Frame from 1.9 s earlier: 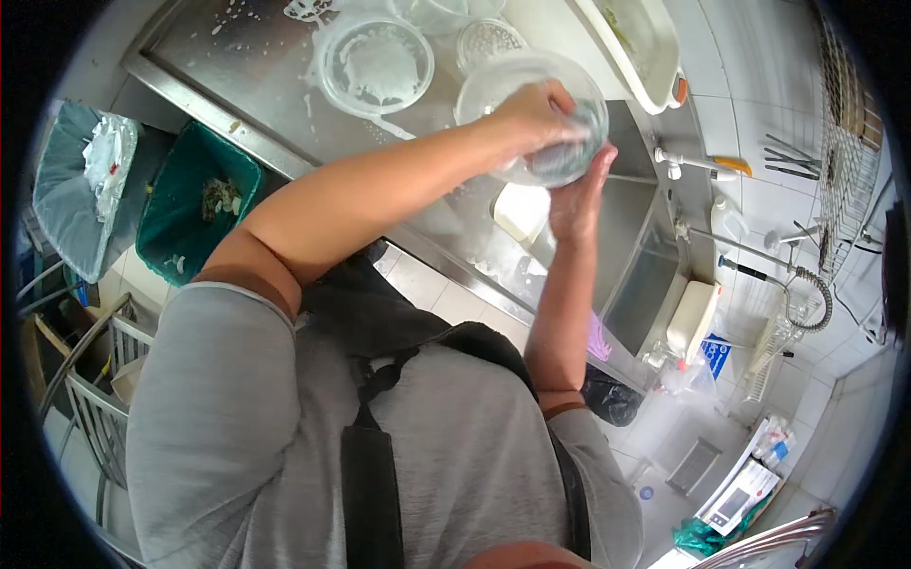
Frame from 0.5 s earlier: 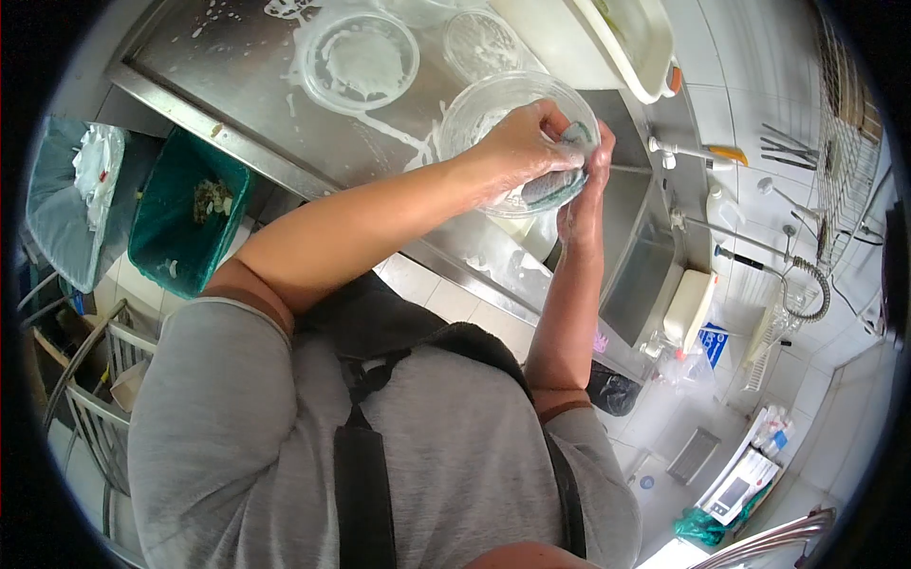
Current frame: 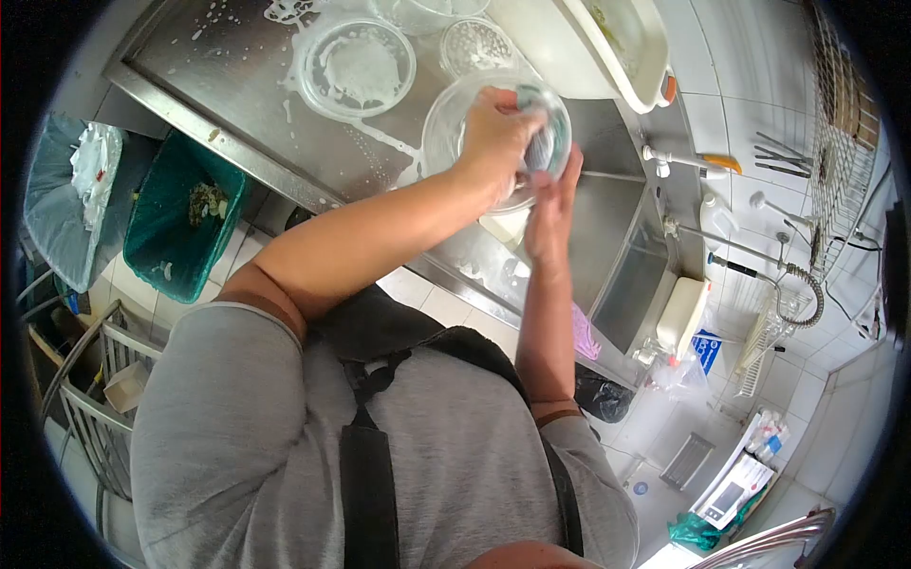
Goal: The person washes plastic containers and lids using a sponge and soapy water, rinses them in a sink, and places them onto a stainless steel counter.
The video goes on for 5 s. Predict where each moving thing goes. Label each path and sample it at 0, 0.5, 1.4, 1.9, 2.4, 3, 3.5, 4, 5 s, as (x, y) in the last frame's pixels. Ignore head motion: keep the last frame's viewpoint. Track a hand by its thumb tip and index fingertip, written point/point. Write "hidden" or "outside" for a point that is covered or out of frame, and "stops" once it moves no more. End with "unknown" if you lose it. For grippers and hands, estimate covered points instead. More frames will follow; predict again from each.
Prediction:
clear round plastic container: (494, 142) (477, 126) (534, 137) (550, 133) (568, 122) (542, 148) (549, 136) (522, 142) (639, 264)
blue-green sponge: (541, 131) (522, 121) (540, 122) (558, 129) (514, 86) (572, 111) (516, 73) (573, 113) outside
left hand: (551, 123)/(533, 116) (528, 102)/(517, 94) (582, 155)/(577, 119) (578, 156)/(596, 141) (555, 63)/(578, 81) (598, 115)/(576, 105) (570, 39)/(567, 70) (598, 114)/(572, 103) (712, 36)/(719, 33)
right hand: (552, 168)/(551, 135) (535, 163)/(541, 133) (553, 158)/(556, 140) (576, 148)/(577, 128) (573, 163)/(575, 147) (578, 142)/(576, 140) (612, 152)/(611, 142) (562, 136)/(554, 131) (652, 282)/(652, 263)

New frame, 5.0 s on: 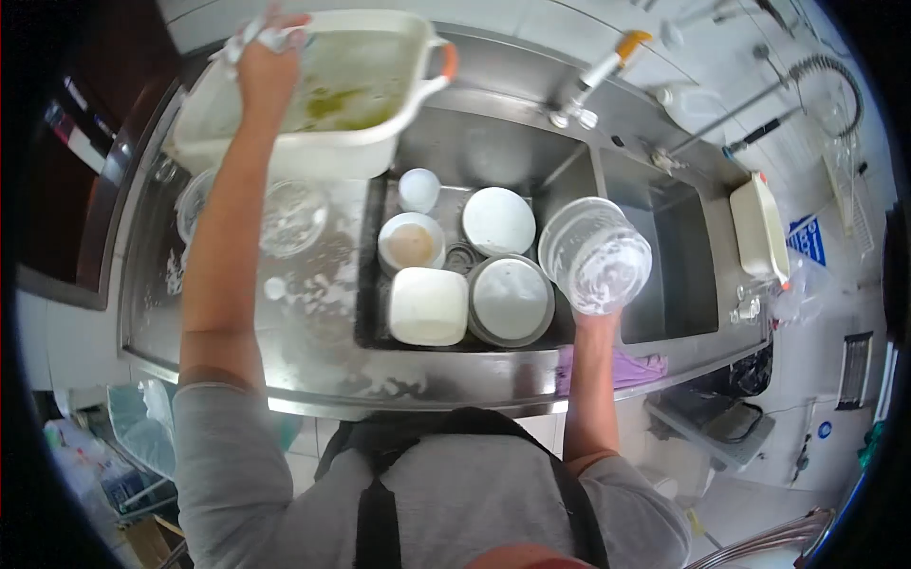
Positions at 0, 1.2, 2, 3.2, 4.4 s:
clear round plastic container: (596, 257) (661, 300) (497, 169) (508, 185) (599, 232)
clear round plastic container: (199, 208) (199, 208) (199, 208) (465, 197) (520, 164)
left hand: (293, 24)/(299, 9) (596, 128)/(596, 127) (502, 170)/(499, 166) (484, 183)/(470, 172) (530, 163)/(523, 165)
right hand: (628, 264)/(613, 242) (690, 311)/(678, 300) (523, 186)/(518, 185) (540, 185)/(532, 187) (610, 228)/(602, 230)

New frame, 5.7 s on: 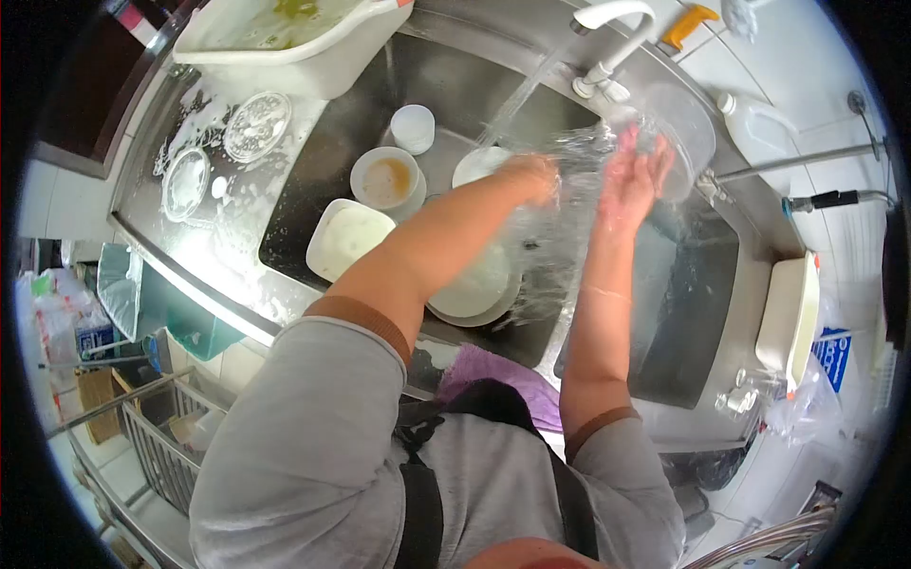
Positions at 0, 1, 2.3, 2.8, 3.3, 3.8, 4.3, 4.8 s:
clear round plastic container: (669, 139) (729, 295) (664, 302) (663, 274) (646, 288) (626, 303) (753, 301) (733, 310)
clear round plastic container: (548, 202) (692, 245) (620, 275) hidden hidden hidden (675, 311) (667, 305)
clear round plastic lid: (185, 184) (185, 184) (185, 184) (185, 184) (185, 184) (185, 184) (177, 188) (216, 211)
clear round plastic lid: (258, 127) (258, 127) (258, 127) (258, 127) (258, 127) (287, 140) (186, 180) (235, 193)
left hand: (541, 198)/(549, 184) (674, 224)/(672, 237) (597, 302)/(613, 290) (614, 299)/(621, 277) (488, 237)/(508, 218) (296, 178)/(293, 166) (185, 194)/(187, 178) (276, 221)/(242, 208)
right hand: (641, 153)/(675, 150) (713, 314)/(739, 325) (641, 321)/(648, 308) (604, 295)/(614, 277) (586, 305)/(587, 298) (634, 328)/(630, 331) (720, 330)/(718, 311) (696, 339)/(704, 319)

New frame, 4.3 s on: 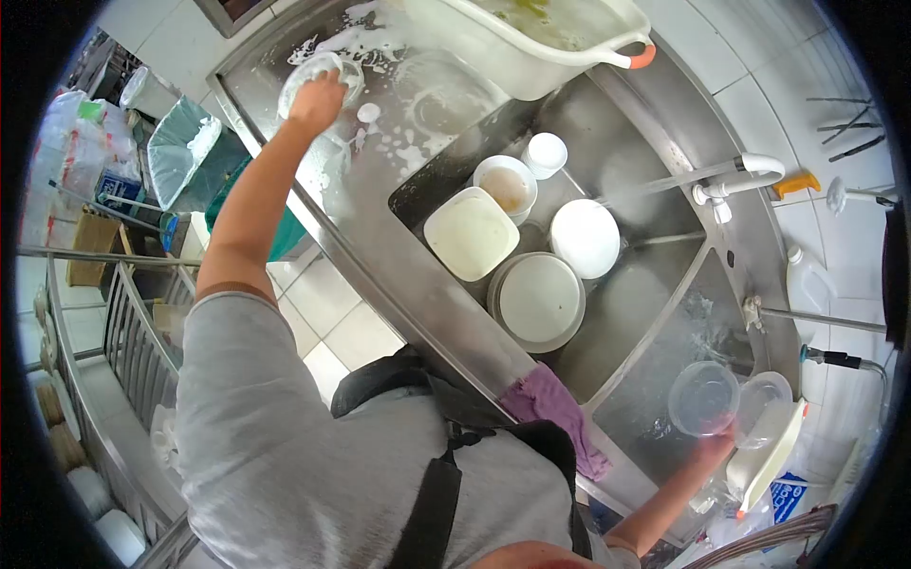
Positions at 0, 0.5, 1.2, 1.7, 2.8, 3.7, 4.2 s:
clear round plastic container: (762, 410) (740, 415) (686, 412) (668, 384) (709, 371) stops
clear round plastic container: (703, 398) (694, 393) (673, 381) (648, 360) (719, 389) stops
clear round plastic lid: (316, 88) (358, 133) (652, 204) (646, 191) (641, 225) (651, 208) (622, 212)
clear round plastic lid: (327, 85) (386, 128) (647, 202) (636, 195) (629, 207) (653, 207) (625, 210)
left hand: (333, 99)/(343, 85) (430, 178)/(401, 148) (649, 195)/(656, 190) (668, 184)/(671, 182) (644, 190)/(639, 174) (675, 190)/(676, 191) (669, 150)/(661, 136)
right hand: (725, 426)/(729, 411) (701, 430)/(713, 416) (674, 410)/(674, 402) (643, 381)/(643, 371) (675, 246)/(686, 221) (656, 238)/(659, 228) (642, 233)/(643, 226)

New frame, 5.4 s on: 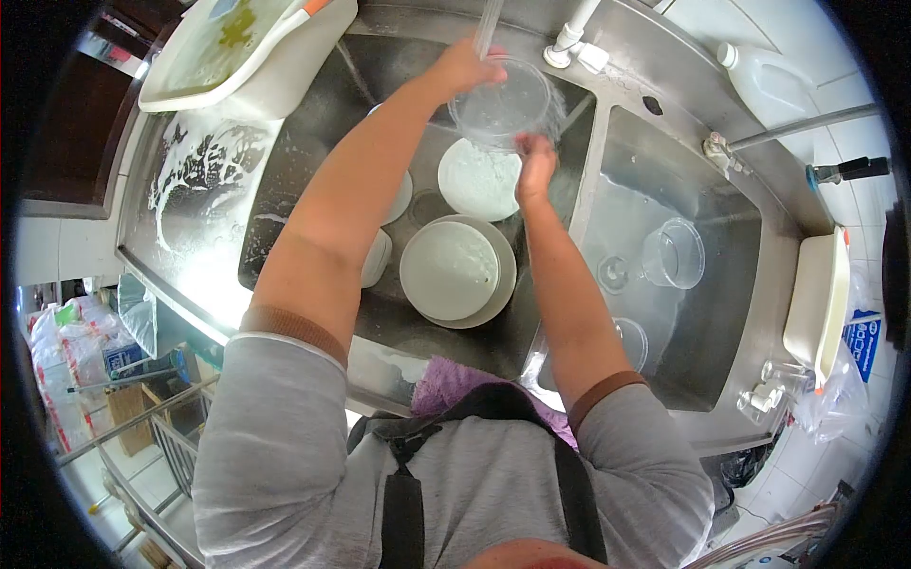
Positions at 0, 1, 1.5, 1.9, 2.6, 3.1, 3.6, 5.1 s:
clear round plastic container: (672, 255) (672, 255) (672, 255) (672, 255) (672, 255) (714, 231) (647, 285) (322, 343)
clear round plastic container: (623, 349) (623, 349) (623, 349) (623, 349) (623, 349) (719, 244) (648, 269) (226, 415)
clear round plastic lid: (501, 100) (737, 326) (704, 311) hidden hidden hidden hidden (246, 386)
clear round plastic lid: (512, 107) (739, 325) (706, 309) hidden hidden hidden hidden (243, 378)
left hand: (499, 60)/(500, 50) (598, 78)/(604, 62) (637, 142)/(646, 129) (602, 307)/(598, 279) (622, 325)/(625, 315) (656, 243)/(661, 236) (598, 274)/(600, 264) (230, 404)/(243, 396)
right hand: (530, 138)/(520, 139) (759, 338)/(760, 329) (710, 316)/(711, 309) (633, 313)/(637, 309) (680, 274)/(704, 250) (665, 254)/(662, 241) (616, 306)/(614, 287) (384, 299)/(366, 295)

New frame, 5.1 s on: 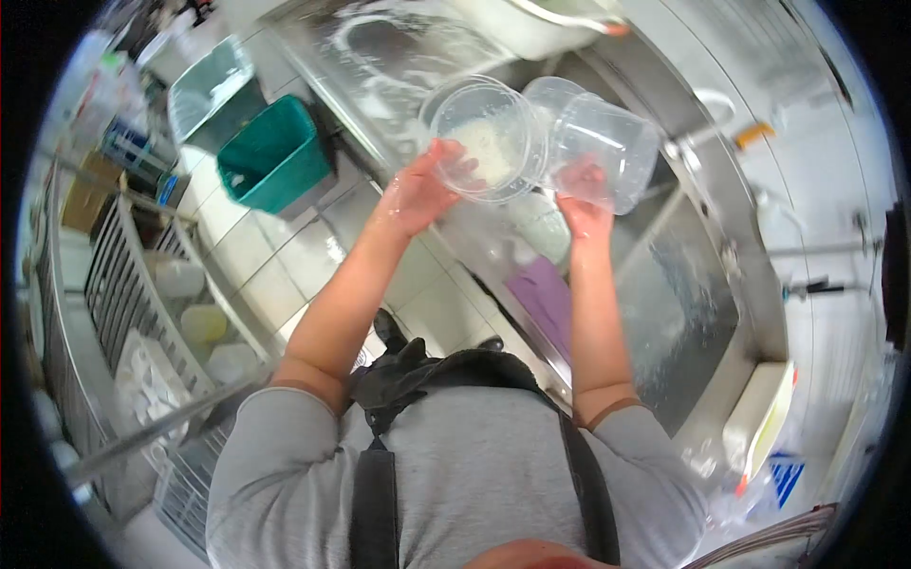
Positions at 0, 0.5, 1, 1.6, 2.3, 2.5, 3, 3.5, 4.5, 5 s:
clear round plastic container: (605, 149) (457, 75) (311, 6) (145, 80) (149, 26) (140, 26) (143, 7) outside outside outside
clear round plastic container: (555, 117) (479, 83) (372, 13) (203, 81) (181, 54) (165, 54) (144, 23) (143, 7) outside outside
clear round plastic lid: (483, 139) (163, 212) (126, 152) (134, 148) (122, 70) (143, 47) (145, 19) outside outside outside
clear round plastic lid: (495, 131) (162, 185) (125, 132) (134, 142) (122, 66) (145, 41) (147, 14) outside outside outside
left hand: (429, 143)/(454, 148) (140, 226)/(152, 207) (109, 160)/(117, 148) (126, 150)/(127, 149) (121, 78)/(124, 74) (135, 55)/(139, 53) (133, 30)/(137, 27) (145, 5)/(147, 2) outside outside
right hand: (604, 170)/(598, 161) (523, 102)/(510, 83) (387, 6)/outside (201, 46)/(198, 58) (192, 36)/(187, 39) (178, 35)/(171, 38) (173, 9)/(172, 11) outside/(185, 0) outside outside

